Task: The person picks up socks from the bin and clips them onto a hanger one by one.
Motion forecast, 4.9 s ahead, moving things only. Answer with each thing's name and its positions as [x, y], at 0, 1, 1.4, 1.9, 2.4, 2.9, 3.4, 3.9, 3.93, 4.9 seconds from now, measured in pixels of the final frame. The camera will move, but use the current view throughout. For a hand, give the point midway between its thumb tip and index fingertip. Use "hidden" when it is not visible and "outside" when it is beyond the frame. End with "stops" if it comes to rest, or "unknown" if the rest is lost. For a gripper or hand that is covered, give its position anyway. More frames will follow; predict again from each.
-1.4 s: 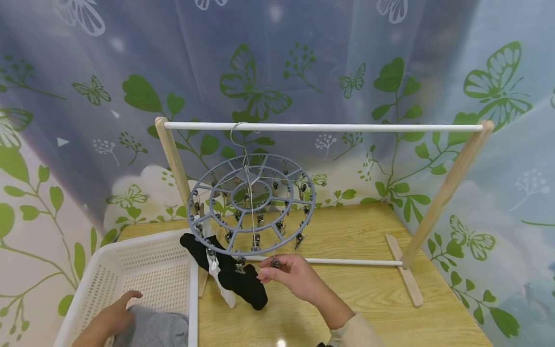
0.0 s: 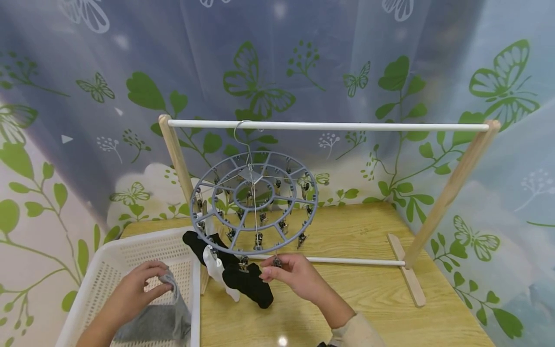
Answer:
gray sock: [178, 307] [196, 295] [204, 288] [221, 283] [240, 286] [256, 291] [263, 293] stops
left hand: [178, 279] [204, 268] [216, 262] [231, 257] [243, 264] [255, 272] [261, 273] [264, 270] [264, 270] [259, 269]
right hand: [264, 264] [264, 262] [265, 263] [266, 263] [265, 259] [265, 257] [267, 254] [268, 255] [268, 255] [274, 251]

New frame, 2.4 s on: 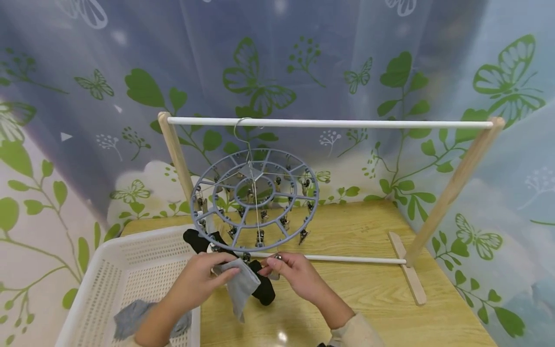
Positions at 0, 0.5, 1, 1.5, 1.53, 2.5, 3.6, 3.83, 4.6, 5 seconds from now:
gray sock: [240, 284] [257, 289] [264, 291] [267, 290] [267, 290] [265, 289] [240, 285] [234, 284] [221, 283] [222, 284]
left hand: [244, 262] [255, 271] [262, 272] [264, 269] [264, 269] [260, 267] [233, 265] [226, 264] [213, 262] [215, 263]
right hand: [266, 257] [265, 255] [267, 253] [268, 253] [268, 253] [275, 249] [290, 232] [286, 232] [277, 245] [270, 248]

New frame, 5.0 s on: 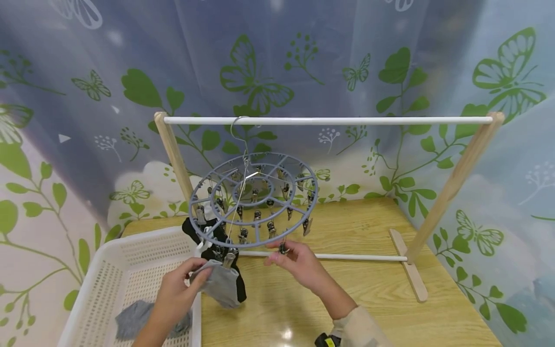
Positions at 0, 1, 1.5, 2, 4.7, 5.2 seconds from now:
gray sock: [221, 284] [229, 287] [239, 291] [258, 281] stops
gray sock: [140, 319] [140, 319] [140, 319] [140, 319] [164, 333] [169, 335]
left hand: [215, 263] [223, 267] [231, 274] [205, 270] [140, 324] [145, 334]

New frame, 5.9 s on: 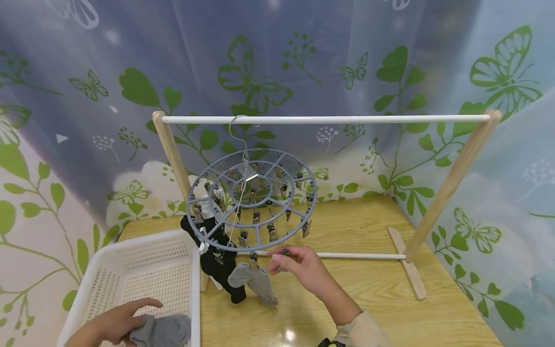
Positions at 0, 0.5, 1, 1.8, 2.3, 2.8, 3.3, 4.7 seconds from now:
gray sock: [163, 331] [177, 319] [189, 297] [213, 298] [248, 291] [259, 294] [263, 289] [269, 287]
left hand: [161, 308] [179, 299] [193, 286] [225, 272] [248, 271] [258, 273] [261, 267] [268, 265]
right hand: [273, 252] [273, 252] [272, 252] [272, 252] [271, 253] [273, 250] [274, 250] [287, 238]

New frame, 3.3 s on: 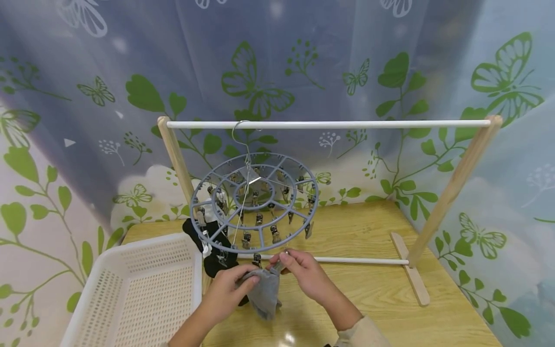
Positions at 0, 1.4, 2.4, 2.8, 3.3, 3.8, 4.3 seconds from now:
gray sock: [265, 292] [270, 291] [263, 285] [263, 280] [266, 285] [264, 285] hidden
right hand: [276, 253] [288, 241] [282, 251] stops

